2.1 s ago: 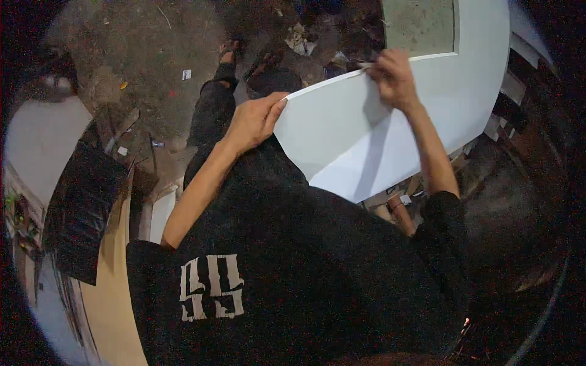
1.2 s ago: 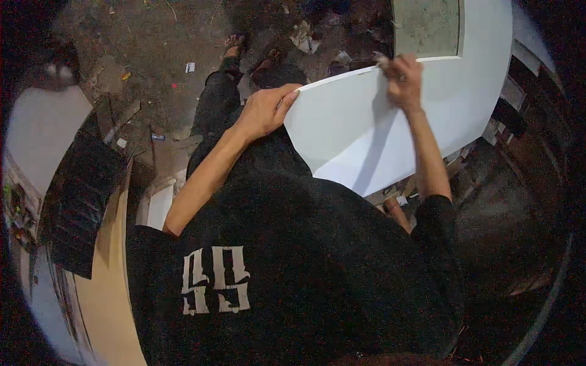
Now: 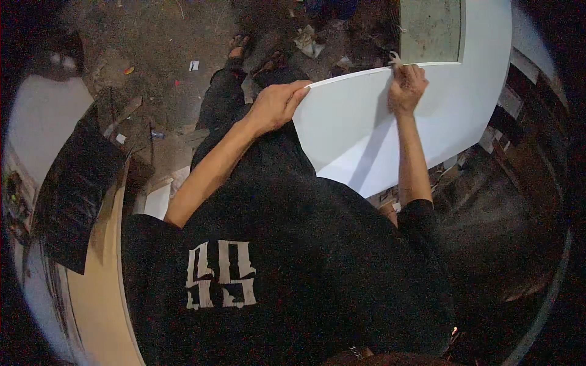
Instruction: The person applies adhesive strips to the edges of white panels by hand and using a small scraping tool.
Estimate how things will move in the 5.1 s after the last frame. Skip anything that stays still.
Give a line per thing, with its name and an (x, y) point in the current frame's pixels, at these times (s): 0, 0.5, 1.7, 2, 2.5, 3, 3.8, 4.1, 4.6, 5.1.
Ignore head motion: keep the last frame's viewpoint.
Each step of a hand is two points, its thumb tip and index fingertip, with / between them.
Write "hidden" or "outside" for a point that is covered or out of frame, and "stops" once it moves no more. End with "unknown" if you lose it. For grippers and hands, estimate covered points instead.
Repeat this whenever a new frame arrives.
crumpled piece of sandpaper: (396, 61) (382, 62) (364, 65) (387, 62) (350, 68) (356, 65) (392, 74) (390, 67) (394, 63) (393, 59)
left hand: (306, 90)/(310, 84) (307, 90)/(311, 84) (313, 89)/(316, 85) (312, 89)/(316, 84) (316, 96)/(319, 83) (316, 97)/(320, 85) (315, 98)/(319, 86) (314, 98)/(318, 85) (325, 98)/(336, 75) (334, 98)/(350, 76)
right hand: (390, 75)/(387, 67) (387, 75)/(384, 69) (364, 75)/(365, 75) (380, 65)/(380, 69) (356, 69)/(362, 74) (357, 76)/(357, 72) (396, 80)/(392, 69) (390, 76)/(390, 68) (392, 73)/(393, 66) (397, 70)/(396, 61)

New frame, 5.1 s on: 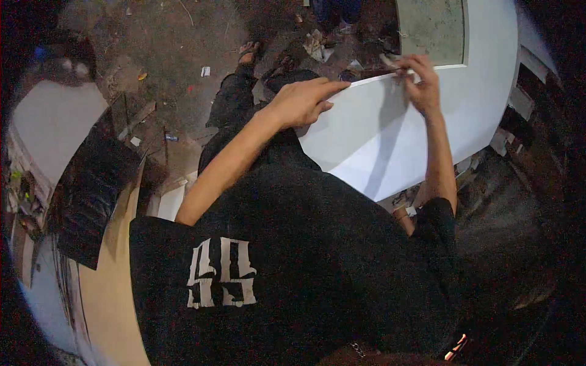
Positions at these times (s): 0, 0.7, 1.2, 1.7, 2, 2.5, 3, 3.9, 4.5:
crumpled piece of sandpaper: (392, 63) (398, 68) (385, 69) (391, 68) (387, 70) (371, 71) (411, 72) (403, 71) (394, 72)
left hand: (331, 107)/(347, 84) (357, 100)/(374, 79) (355, 101)/(370, 78) (355, 103)/(366, 78) (343, 105)/(347, 81) (342, 106)/(345, 84) (328, 111)/(326, 89) (315, 112)/(317, 92) (309, 114)/(304, 101)
right hand: (397, 75)/(395, 65) (401, 81)/(394, 68) (388, 78)/(391, 71) (389, 78)/(393, 71) (382, 78)/(388, 72) (376, 83)/(376, 75) (410, 77)/(407, 67) (404, 76)/(404, 70) (390, 78)/(393, 71)

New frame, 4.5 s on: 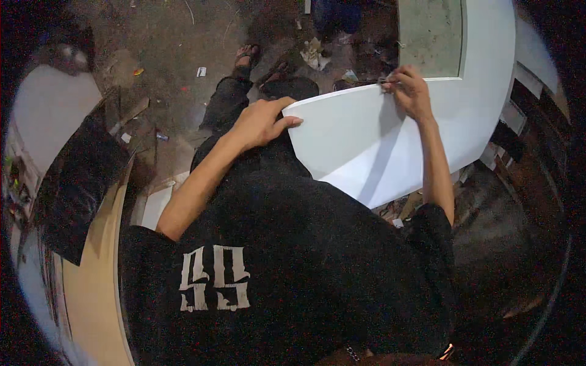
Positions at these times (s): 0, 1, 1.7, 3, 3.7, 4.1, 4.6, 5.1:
crumpled piece of sandpaper: (387, 81) (376, 83) (349, 87) (356, 87) (358, 87) (349, 87) (329, 93) (331, 90)
right hand: (383, 87)/(386, 81) (374, 84)/(378, 82) (361, 95)/(358, 87) (354, 95)/(354, 84) (354, 93)/(354, 86) (351, 97)/(348, 87) (341, 98)/(339, 90) (337, 100)/(334, 92)

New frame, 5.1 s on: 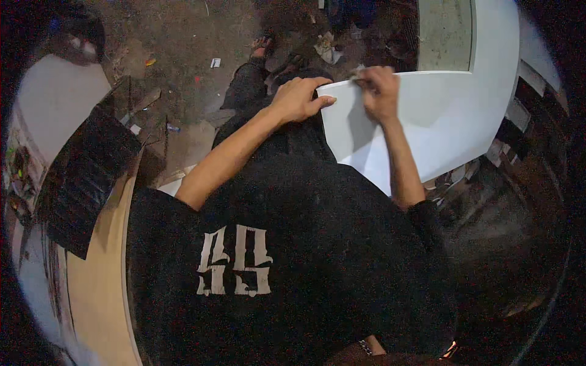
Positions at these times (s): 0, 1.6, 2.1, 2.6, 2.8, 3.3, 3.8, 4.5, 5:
crumpled piece of sandpaper: (358, 74) (292, 100) (283, 92) (350, 90) (331, 108) (346, 97) (329, 113) (429, 80) (426, 74)
left hand: (332, 101)/(328, 83) (264, 56)/(262, 52) (215, 78)/(215, 74) (309, 66)/(313, 61) (314, 62)/(319, 76) (326, 64)/(321, 93) (332, 68)/(316, 101) (385, 33)/(360, 53) outside
right hand: (363, 84)/(360, 76) (309, 110)/(301, 103) (297, 105)/(288, 97) (346, 101)/(346, 92) (333, 116)/(334, 108) (344, 96)/(344, 100) (325, 106)/(324, 112) (426, 77)/(424, 80) (427, 75)/(423, 77)

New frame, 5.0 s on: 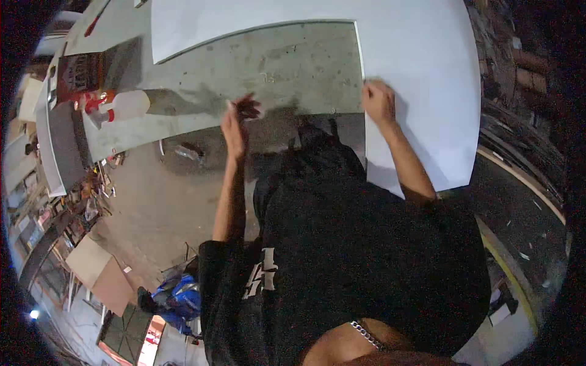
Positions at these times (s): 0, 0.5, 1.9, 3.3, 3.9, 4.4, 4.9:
crumpled piece of sandpaper: (365, 83) (369, 76) (359, 16) hidden (312, 66) stops
left hand: (231, 100)/(254, 94) (170, 73)/(157, 74) (176, 77)/(161, 78) (272, 36)/(238, 13) (271, 42)/(246, 23) (267, 53)/(265, 34) (256, 53)/(251, 33)
right hand: (366, 86)/(369, 88) (370, 79)/(372, 80) (365, 21)/(364, 17) (356, 27)/(357, 26) (326, 55)/(330, 42) (316, 60)/(324, 46) (485, 134)/(487, 137)

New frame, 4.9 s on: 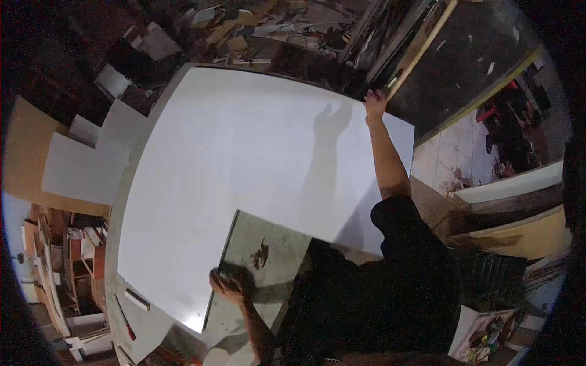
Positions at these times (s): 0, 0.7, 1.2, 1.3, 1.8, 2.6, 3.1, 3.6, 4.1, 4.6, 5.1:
white-faced wooden block: (137, 300) (137, 300) (137, 300) (137, 300) (137, 300) (223, 236) (241, 218) (222, 230) (235, 220) (221, 206) (224, 201)
small dark scraping tool: hidden hidden hidden hidden (255, 263) (243, 305) stops
left hand: (231, 277)/(215, 272) (226, 276)/(209, 273) (223, 269)/(206, 264) (228, 270)/(208, 266) (158, 294)/(156, 301) (242, 261)/(241, 252) (190, 249)/(184, 243) (180, 238)/(165, 235) (166, 227)/(152, 224) (160, 224)/(149, 221) (159, 224)/(149, 221)
right hand: (368, 91)/(372, 88) (416, 35)/(414, 31) (379, 34)/(379, 30) (358, 36)/(359, 31) (260, 233)/(262, 234) (236, 237)/(233, 217) (259, 201)/(261, 189) (253, 201)/(243, 201) (247, 196)/(252, 184) (226, 187)/(228, 180) (220, 179)/(219, 174)

